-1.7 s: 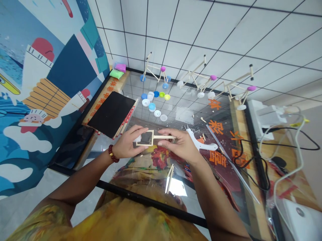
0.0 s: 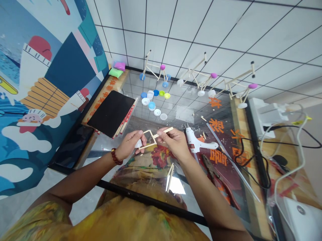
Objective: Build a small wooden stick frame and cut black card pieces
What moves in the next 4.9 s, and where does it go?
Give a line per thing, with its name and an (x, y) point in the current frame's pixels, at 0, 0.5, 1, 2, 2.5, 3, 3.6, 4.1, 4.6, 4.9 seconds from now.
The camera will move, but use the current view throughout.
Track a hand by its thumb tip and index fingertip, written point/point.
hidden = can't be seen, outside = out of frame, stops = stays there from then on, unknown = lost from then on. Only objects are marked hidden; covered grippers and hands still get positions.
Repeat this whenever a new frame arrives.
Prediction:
wooden stick frame with white cap wheel: (152, 137) (152, 137) (152, 137) (151, 128) (153, 132) (153, 133) stops
left hand: (143, 131)/(144, 141) (143, 131)/(144, 141) (143, 131)/(144, 141) (144, 139)/(148, 136) (144, 141)/(148, 137) (144, 140)/(149, 131) (142, 141)/(150, 127) (142, 142)/(151, 130) stops
right hand: (158, 133)/(157, 133) (158, 133)/(157, 133) (158, 133)/(157, 133) (165, 128)/(161, 127) (164, 134)/(164, 130) (160, 134)/(156, 133) (161, 134)/(155, 134) (158, 137)/(151, 135) (161, 134)/(156, 135) (162, 133)/(157, 134)

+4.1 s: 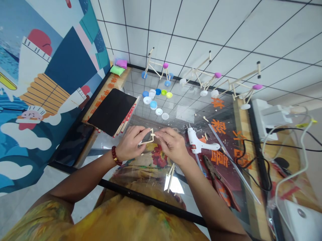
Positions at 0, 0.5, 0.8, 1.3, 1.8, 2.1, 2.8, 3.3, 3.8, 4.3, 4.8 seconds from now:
right hand: (160, 137)/(152, 135) (163, 133)/(157, 134) (164, 133)/(158, 134) (163, 133)/(158, 134) (161, 135)/(158, 137) (161, 135)/(158, 138) (161, 134)/(157, 136) (161, 137)/(156, 131) (162, 135)/(157, 129) (159, 136)/(156, 133) (160, 134)/(156, 137)

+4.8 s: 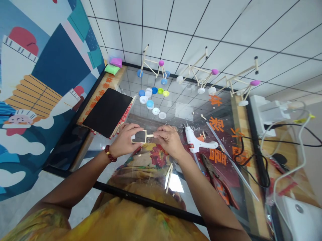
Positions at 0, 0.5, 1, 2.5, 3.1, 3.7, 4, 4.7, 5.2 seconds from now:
left hand: (141, 142)/(144, 131) (142, 142)/(144, 132) (141, 145)/(143, 124) (141, 140)/(142, 124) (141, 144)/(141, 122) (141, 142)/(142, 130) stops
right hand: (157, 134)/(153, 137) (157, 135)/(152, 138) (163, 130)/(160, 125) (157, 133)/(151, 136) (186, 150)/(182, 143) (158, 134)/(155, 135) (159, 133)/(155, 135) (151, 133)/(147, 135) (149, 133)/(145, 135)

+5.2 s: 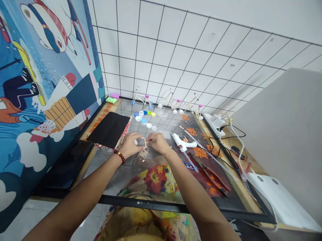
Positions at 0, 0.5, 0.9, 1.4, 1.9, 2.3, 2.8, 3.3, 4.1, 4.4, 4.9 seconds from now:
right hand: (148, 141)/(145, 143) (155, 142)/(153, 142) (153, 141)/(149, 143) (153, 141)/(149, 144) (154, 141)/(152, 142) (156, 145)/(154, 138) (156, 144)/(153, 145) (155, 145)/(153, 144) (161, 143)/(156, 143) (165, 147)/(160, 147) (161, 143)/(157, 145)

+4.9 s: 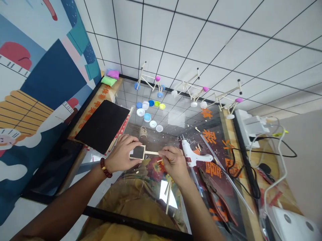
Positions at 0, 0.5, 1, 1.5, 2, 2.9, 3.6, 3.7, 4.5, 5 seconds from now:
white hot glue gun: (192, 155) (192, 155) (202, 154) (192, 155) (202, 156) (168, 157) (166, 158) (167, 158) (172, 160) (178, 162)
left hand: (141, 159)/(143, 146) (141, 158)/(142, 145) (140, 159)/(142, 144) (140, 158)/(142, 142) (138, 159)/(141, 139) (139, 158)/(141, 144) stops
right hand: (162, 153)/(157, 155) (189, 167)/(196, 165) (200, 166)/(204, 165) (204, 165)/(198, 156) (204, 161)/(199, 151) (162, 164)/(168, 167) (161, 164)/(163, 169) (161, 165)/(164, 170) (166, 166)/(168, 168) (171, 168)/(173, 170)

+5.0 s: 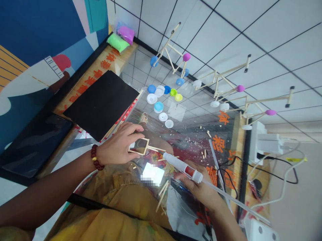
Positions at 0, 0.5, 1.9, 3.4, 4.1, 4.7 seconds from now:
white hot glue gun: (183, 167) (187, 169) (186, 168) (199, 155) (195, 154) (195, 154)
right hand: (176, 174)/(175, 173) (180, 175)/(180, 178) (179, 173)/(180, 177) (195, 160)/(197, 151) (168, 156)/(165, 150) (167, 152)/(164, 150)

